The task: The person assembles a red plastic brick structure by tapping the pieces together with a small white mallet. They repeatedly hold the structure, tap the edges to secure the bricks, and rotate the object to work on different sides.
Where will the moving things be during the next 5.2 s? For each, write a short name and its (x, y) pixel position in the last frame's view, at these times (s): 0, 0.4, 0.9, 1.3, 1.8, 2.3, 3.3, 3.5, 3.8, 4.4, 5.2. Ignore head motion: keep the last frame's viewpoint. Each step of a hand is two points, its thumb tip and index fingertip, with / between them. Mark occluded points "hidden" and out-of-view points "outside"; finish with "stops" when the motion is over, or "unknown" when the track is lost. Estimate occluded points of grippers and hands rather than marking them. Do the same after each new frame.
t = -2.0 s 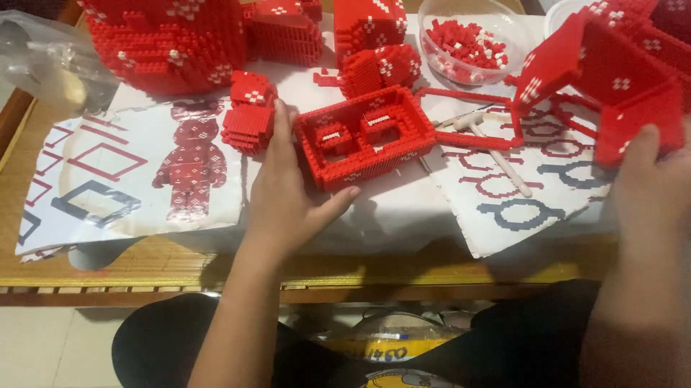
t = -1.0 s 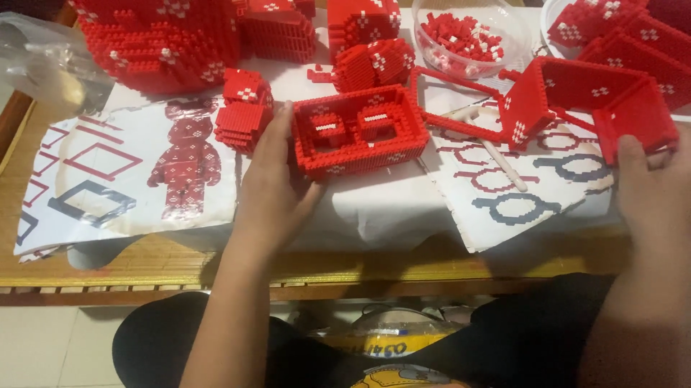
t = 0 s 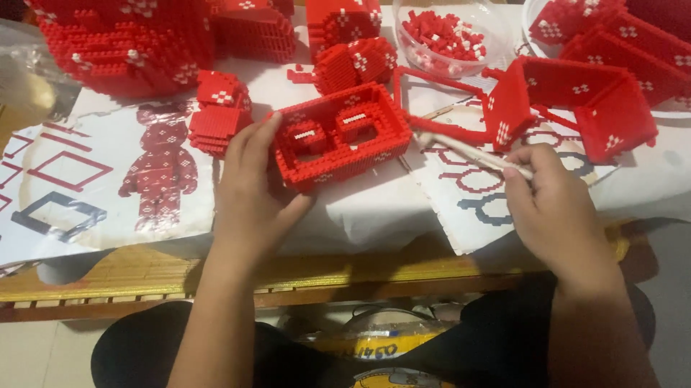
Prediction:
red rectangular brick structure with two openings: (341, 136) (338, 135) (342, 132) (354, 130) (347, 120) (345, 121) (351, 125) (351, 124) (353, 123) (346, 119) (342, 124)
small white mallet: (470, 152) (479, 154) (463, 142) (479, 125) (451, 141) (443, 153) (473, 90) (450, 125) (521, 66) (380, 79) (363, 65)
left hand: (309, 190)/(277, 116) (322, 179)/(273, 109) (379, 225)/(321, 105) (388, 179)/(338, 65) (369, 153)/(325, 87) (367, 154)/(330, 95) (382, 164)/(333, 110) (381, 164)/(332, 111) (383, 160)/(333, 110) (381, 162)/(297, 88) (371, 157)/(298, 119)
right hand: (509, 169)/(506, 170) (537, 176)/(521, 202) (502, 182)/(490, 207) (510, 174)/(493, 196) (493, 183)/(492, 205) (478, 182)/(470, 187) (508, 137)/(495, 162) (472, 145)/(471, 145) (523, 134)/(508, 144) (425, 114)/(414, 125) (405, 98)/(394, 100)

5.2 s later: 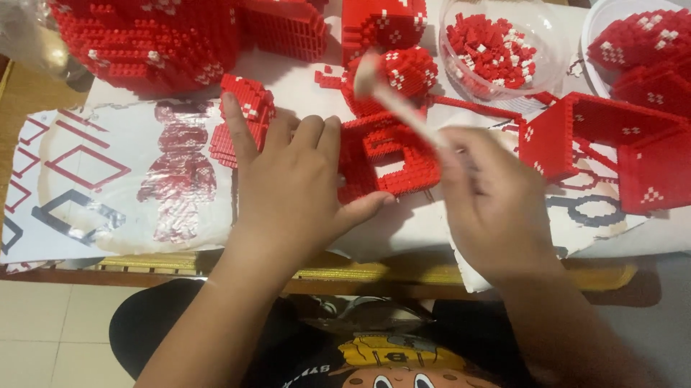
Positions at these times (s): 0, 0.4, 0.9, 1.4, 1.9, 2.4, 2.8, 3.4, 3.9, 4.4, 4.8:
small white mallet: (402, 109) (388, 124) (404, 93) (443, 116) (458, 195) (443, 203) (518, 204) (439, 215) (484, 193) (442, 210) (438, 204)
left hand: (395, 196)/(322, 142) (392, 194)/(327, 134) (389, 197)/(325, 142) (392, 196)/(320, 142) (371, 240)/(378, 143) (353, 211)/(375, 157) (353, 203)/(366, 156) (352, 204)/(363, 164) (347, 205)/(349, 182) (359, 202)/(345, 184) (358, 201)/(346, 185)
right hand: (442, 154)/(429, 147) (426, 162)/(412, 153) (441, 161)/(426, 152) (479, 164)/(461, 170) (501, 242)/(484, 226) (481, 259)/(463, 250) (528, 286)/(499, 267) (493, 273)/(473, 252) (505, 265)/(485, 265) (483, 267)/(466, 262) (475, 261)/(457, 262)

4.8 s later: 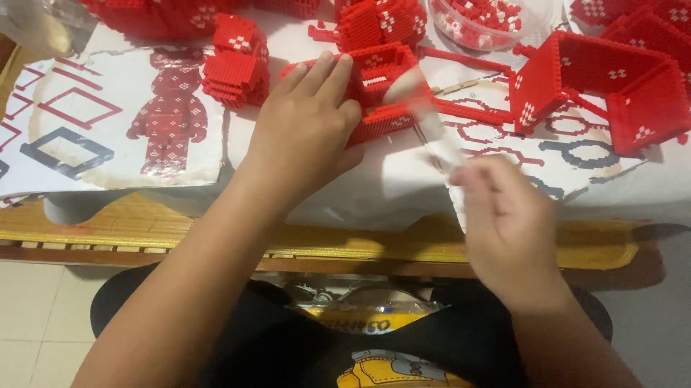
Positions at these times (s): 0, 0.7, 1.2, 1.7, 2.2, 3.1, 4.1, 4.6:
red rectangular brick structure with two openings: (362, 95) (371, 72) (361, 94) (347, 117) (349, 113) stops
small white mallet: (430, 124) (514, 30) outside (353, 48) (472, 44) (442, 131) (413, 157) (411, 158)
left hand: (350, 142)/(338, 120) (348, 87)/(370, 78) (365, 124)/(406, 122) (356, 223)/(367, 182) (336, 159)/(347, 40) (361, 155)/(382, 63) (353, 156)/(376, 74) (353, 152)/(377, 73)
right hand: (469, 177)/(451, 187) (434, 170)/(455, 129) (398, 131)/(437, 88) (382, 142)/(362, 76) (438, 126)/(462, 132) (480, 188)/(467, 194) (437, 206)/(441, 213) (444, 204)/(434, 217)

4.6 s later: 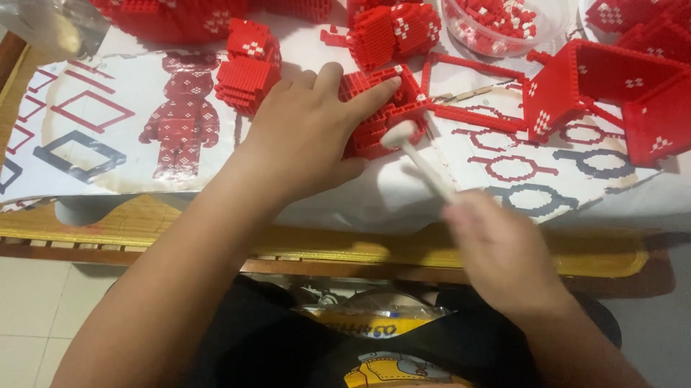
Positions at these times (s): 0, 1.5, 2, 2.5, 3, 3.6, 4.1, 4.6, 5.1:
red rectangular brick structure with two openings: (365, 116) (347, 114) (342, 114) (344, 114) (343, 115) (344, 115) (368, 115) (416, 156) (411, 132)
small white mallet: (422, 164) (391, 153) (424, 135) (475, 126) (468, 131) (410, 152) (562, 94) (581, 38) (582, 74)
left hand: (365, 158)/(391, 79) (338, 157)/(338, 89) (333, 161)/(337, 88) (335, 160)/(336, 89) (333, 161)/(326, 95) (334, 161)/(333, 104) (345, 174)/(335, 90) (353, 207)/(375, 117) (377, 189)/(361, 83)
right hand: (455, 212)/(444, 223) (427, 199)/(421, 213) (455, 193)/(439, 188) (470, 190)/(452, 198) (483, 189)/(463, 205) (440, 198)/(439, 218) (499, 172)/(486, 167) (524, 93)/(512, 107) (476, 120)/(492, 142)

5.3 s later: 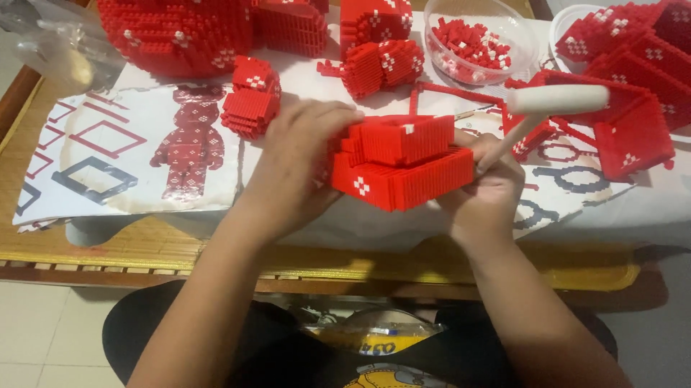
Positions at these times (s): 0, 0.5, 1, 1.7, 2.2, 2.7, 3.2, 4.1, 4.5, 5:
red rectangular brick structure with two openings: (397, 160) (384, 141) (362, 140) (376, 114) (425, 141) (429, 187) (409, 189) (391, 180) (409, 165) (429, 159)
small white mallet: (526, 127) (557, 97) (460, 101) (550, 89) (575, 82) (603, 140) (570, 159) (610, 208) (635, 136) (627, 159)
left hand: (357, 175)/(362, 118) (352, 147)/(355, 113) (347, 126)/(334, 117) (354, 153)/(353, 94) (374, 202)/(396, 141) (394, 223)/(394, 179) (427, 241)/(414, 163) (377, 232)/(398, 152) (353, 228)/(332, 167) (367, 199)/(350, 122)
right hand: (425, 167)/(456, 176) (430, 203)/(475, 176) (417, 157)/(442, 164) (439, 154)/(478, 155) (440, 196)/(463, 124) (486, 154)/(473, 162) (425, 205)/(466, 178) (423, 212)/(488, 174) (461, 180)/(521, 146) (476, 175)/(542, 132)

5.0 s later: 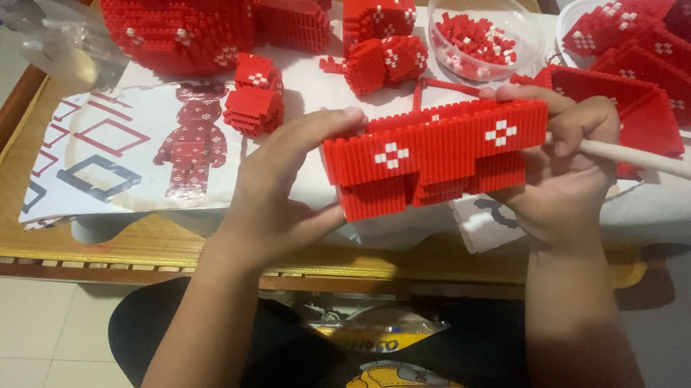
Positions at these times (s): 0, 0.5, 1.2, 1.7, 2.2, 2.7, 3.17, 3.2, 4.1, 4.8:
red rectangular brick structure with two openings: (432, 157) (417, 158) (407, 165) (413, 147) (444, 128) (426, 143) (411, 136) (408, 136) (411, 133) (386, 119)
small white mallet: (637, 157) (638, 181) (618, 213) (640, 191) (625, 133) (575, 101) (602, 113) (600, 111) (609, 107) (559, 115)
left hand: (370, 199)/(352, 120) (347, 193)/(345, 130) (404, 196)/(385, 136) (403, 202)/(369, 124) (409, 215)/(374, 115) (391, 170)/(392, 145) (367, 155)/(382, 124) (363, 153)/(381, 126) (367, 165)/(368, 115) (400, 176)/(376, 92)
right hand: (481, 174)/(549, 130) (467, 182)/(539, 149) (440, 187)/(511, 161) (465, 208)/(529, 149) (419, 212)/(456, 128) (445, 178)/(452, 139) (457, 171)/(490, 159) (468, 164)/(493, 158) (466, 152)/(489, 155) (418, 175)/(458, 166)

